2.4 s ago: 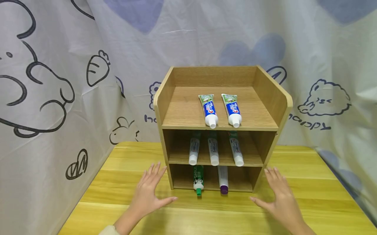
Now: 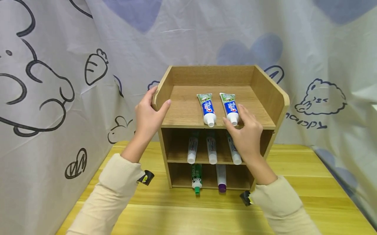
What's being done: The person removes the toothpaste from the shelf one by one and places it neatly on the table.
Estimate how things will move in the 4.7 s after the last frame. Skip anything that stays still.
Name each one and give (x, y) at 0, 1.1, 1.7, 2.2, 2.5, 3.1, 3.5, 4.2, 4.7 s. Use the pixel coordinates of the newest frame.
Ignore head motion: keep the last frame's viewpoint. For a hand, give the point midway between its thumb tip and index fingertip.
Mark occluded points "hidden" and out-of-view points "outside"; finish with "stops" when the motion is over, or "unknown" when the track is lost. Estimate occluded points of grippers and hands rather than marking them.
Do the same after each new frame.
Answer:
blue and green Crest toothpaste tube: (230, 108) (234, 107) (240, 100) (256, 87) (268, 83) (297, 85) (304, 95) (300, 115) (297, 126)
right hand: (227, 112) (233, 110) (239, 103) (255, 91) (268, 86) (296, 89) (301, 99) (298, 119) (294, 128)

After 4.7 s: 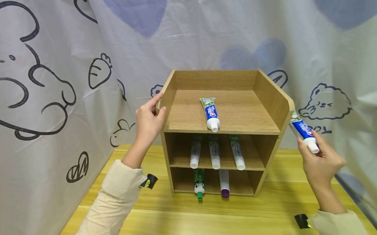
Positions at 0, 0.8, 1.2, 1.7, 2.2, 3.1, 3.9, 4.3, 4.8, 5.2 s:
blue and green Crest toothpaste tube: (303, 131) (294, 148) (289, 155) (281, 161) (276, 167) (270, 174) (268, 176) stops
right hand: (300, 133) (291, 152) (286, 158) (278, 164) (274, 169) (266, 173) (263, 178) (263, 178) (269, 172) (285, 160)

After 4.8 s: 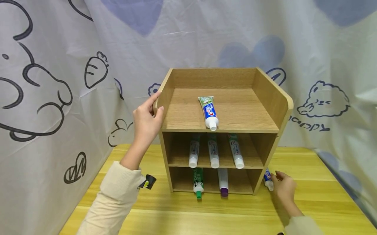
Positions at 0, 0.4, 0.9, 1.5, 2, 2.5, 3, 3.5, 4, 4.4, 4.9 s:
right hand: (268, 170) (284, 158) (293, 146) (302, 126) (302, 114) (283, 111) (256, 113) (229, 112) (210, 112) (204, 113) (207, 114)

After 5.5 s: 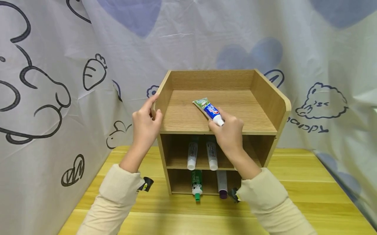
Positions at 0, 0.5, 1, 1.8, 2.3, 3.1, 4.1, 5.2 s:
blue and green Crest toothpaste tube: (210, 111) (215, 111) (221, 110) (235, 97) (252, 87) (276, 84) (300, 85) (305, 112)
right hand: (211, 114) (217, 114) (223, 112) (236, 99) (255, 90) (277, 86) (301, 87) (304, 116)

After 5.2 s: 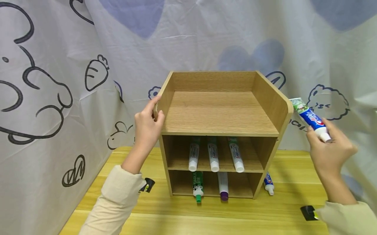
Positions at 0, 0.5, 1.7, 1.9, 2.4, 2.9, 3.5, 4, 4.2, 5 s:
blue and green Crest toothpaste tube: (310, 118) (306, 133) (297, 155) (295, 156) (289, 164) (289, 168) (288, 172) (284, 175) stops
right hand: (309, 122) (307, 134) (299, 154) (298, 158) (292, 166) (292, 168) (289, 171) (286, 173) (287, 174) (284, 181)

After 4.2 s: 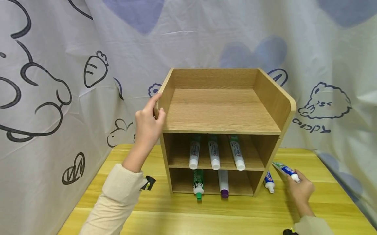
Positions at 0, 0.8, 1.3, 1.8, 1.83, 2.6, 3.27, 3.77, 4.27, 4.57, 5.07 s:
right hand: (286, 170) (283, 176) (282, 180) (291, 165) (291, 164) (291, 162) (286, 165) (273, 167) (254, 165) (242, 161) (235, 158)

